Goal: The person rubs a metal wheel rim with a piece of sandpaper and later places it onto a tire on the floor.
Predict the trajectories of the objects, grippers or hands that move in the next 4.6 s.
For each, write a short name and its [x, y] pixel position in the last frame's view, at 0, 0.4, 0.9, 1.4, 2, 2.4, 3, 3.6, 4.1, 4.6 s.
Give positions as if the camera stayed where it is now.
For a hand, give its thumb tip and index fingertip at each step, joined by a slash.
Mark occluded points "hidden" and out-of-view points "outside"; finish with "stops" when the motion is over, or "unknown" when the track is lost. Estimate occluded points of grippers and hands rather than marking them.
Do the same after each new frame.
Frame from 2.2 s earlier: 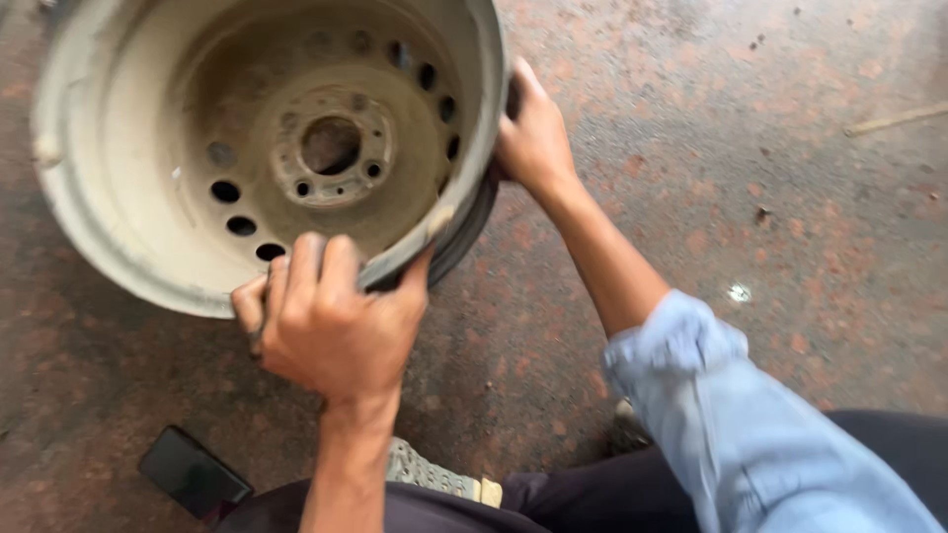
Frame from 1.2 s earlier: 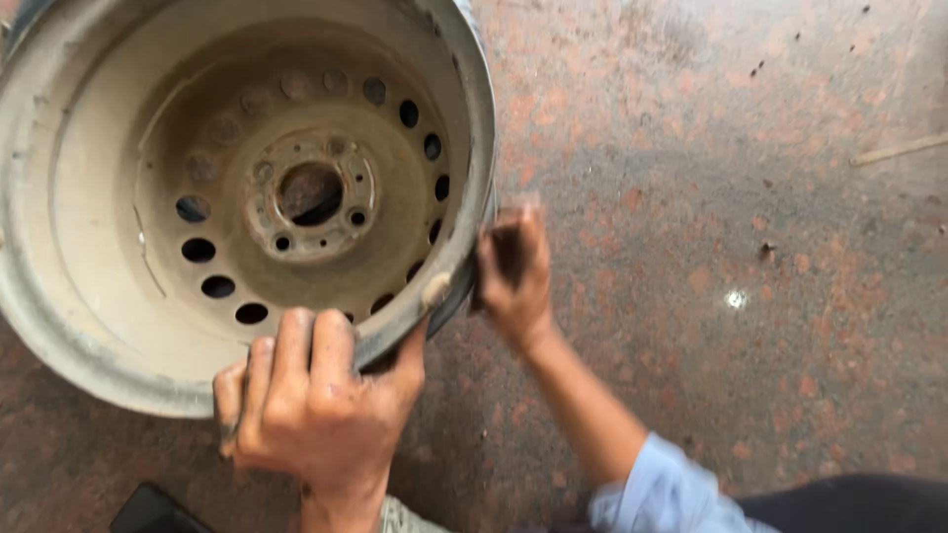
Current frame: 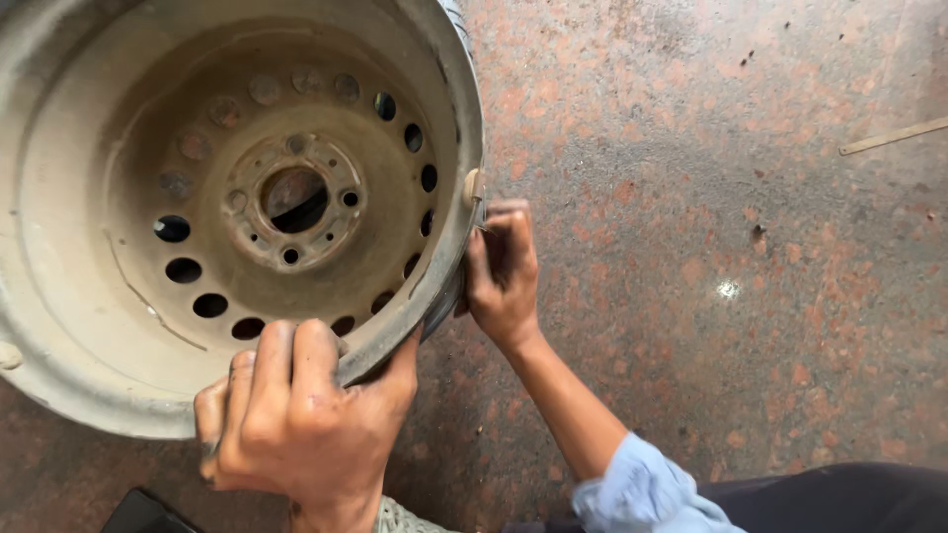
beige steel wheel rim: [267, 192] [287, 187] [251, 174] [275, 178] [271, 180] [247, 184] [261, 175] [278, 186] [280, 188] [275, 209]
folded brown sandpaper: [492, 255] [501, 241] [506, 200] [513, 143] [480, 296] [481, 250] [515, 145] [475, 288] [514, 174] [508, 182]
left hand: [412, 289]/[337, 349] [408, 299]/[342, 342] [347, 334]/[249, 364] [404, 310]/[331, 354] [342, 354]/[256, 352] [404, 279]/[323, 327] [372, 327]/[305, 345] [429, 284]/[353, 334] [414, 318]/[349, 338] [420, 315]/[339, 363]
right hand: [473, 210]/[484, 213] [485, 198]/[489, 198] [482, 187]/[496, 183] [478, 163]/[514, 139] [483, 238]/[503, 216] [467, 208]/[502, 177] [489, 148]/[518, 124] [478, 228]/[506, 199] [489, 175]/[498, 176] [481, 175]/[505, 150]

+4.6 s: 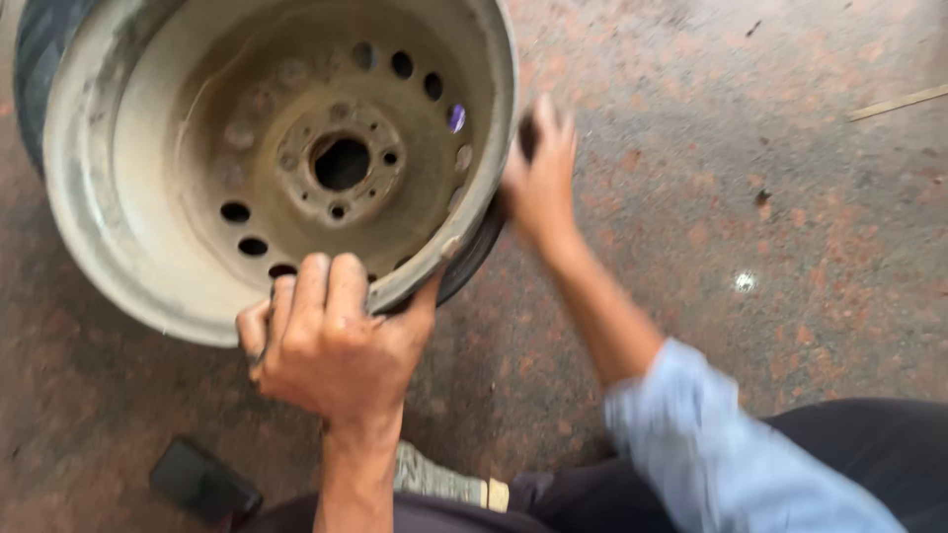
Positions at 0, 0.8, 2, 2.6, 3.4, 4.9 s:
beige steel wheel rim: [311, 148] [315, 121] [325, 104] [306, 136] [283, 122] [339, 49]
folded brown sandpaper: [526, 142] [519, 201] [541, 143] [533, 156] [467, 351] [629, 81]
left hand: [444, 255]/[368, 298] [392, 272]/[309, 279] [399, 255]/[316, 281] [438, 247]/[371, 288] [415, 243]/[348, 253] outside
right hand: [500, 135]/[524, 111] [511, 178]/[514, 165] [519, 130]/[539, 104] [502, 163]/[539, 127] [457, 323]/[465, 317] outside

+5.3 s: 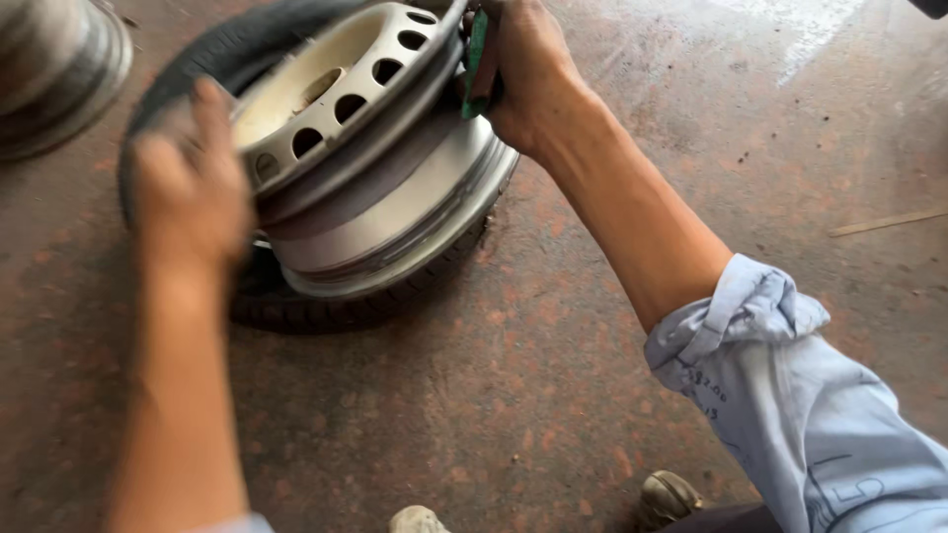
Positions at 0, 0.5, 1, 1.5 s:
beige steel wheel rim: [363, 145] [322, 146] [377, 163] [372, 194]
folded brown sandpaper: [480, 65] [619, 288] [575, 291] [473, 321]
left hand: [237, 109]/[225, 111] [365, 198]/[288, 179] [412, 240]/[387, 176] [486, 241]/[472, 183]
right hand: outside/[475, 21] [625, 234]/[585, 256] [586, 249]/[570, 244] [492, 273]/[500, 284]

